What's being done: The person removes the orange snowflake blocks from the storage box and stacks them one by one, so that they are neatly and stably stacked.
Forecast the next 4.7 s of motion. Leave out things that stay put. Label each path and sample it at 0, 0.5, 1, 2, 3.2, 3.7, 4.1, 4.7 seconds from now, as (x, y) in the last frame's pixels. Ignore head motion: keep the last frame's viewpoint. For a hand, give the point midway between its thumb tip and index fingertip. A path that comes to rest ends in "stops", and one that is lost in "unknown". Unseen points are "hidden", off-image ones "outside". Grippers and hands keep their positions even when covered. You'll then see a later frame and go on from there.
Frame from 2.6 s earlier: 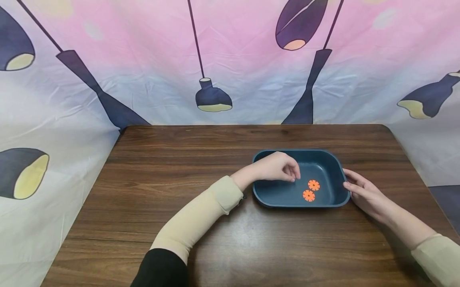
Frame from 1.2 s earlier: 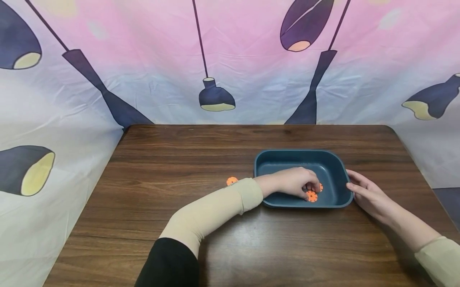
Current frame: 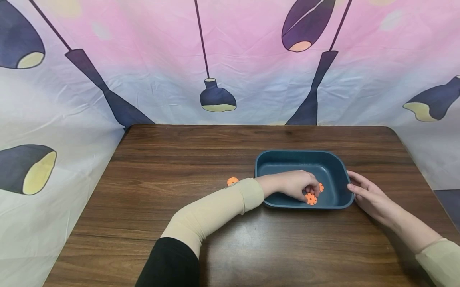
orange snowflake block: (311, 199) (310, 198) (307, 197) (277, 179) (234, 181) stops
left hand: (308, 200) (307, 200) (305, 195) (272, 175) (227, 177) (226, 178) (227, 178) (232, 172)

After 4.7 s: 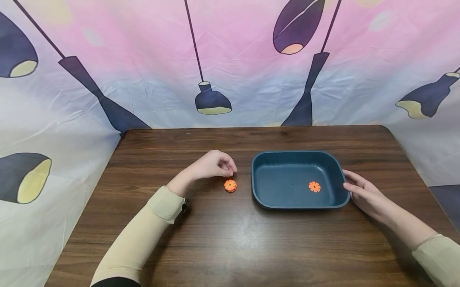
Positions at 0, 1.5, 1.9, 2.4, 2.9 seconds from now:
left hand: (228, 174) (287, 175) (297, 176) (303, 181) (307, 184)

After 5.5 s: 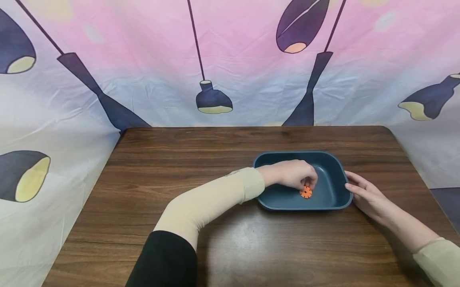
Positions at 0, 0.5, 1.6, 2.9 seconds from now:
orange snowflake block: (306, 192) (304, 182) (248, 175) (230, 184)
left hand: (304, 190) (300, 179) (243, 171) (223, 178)

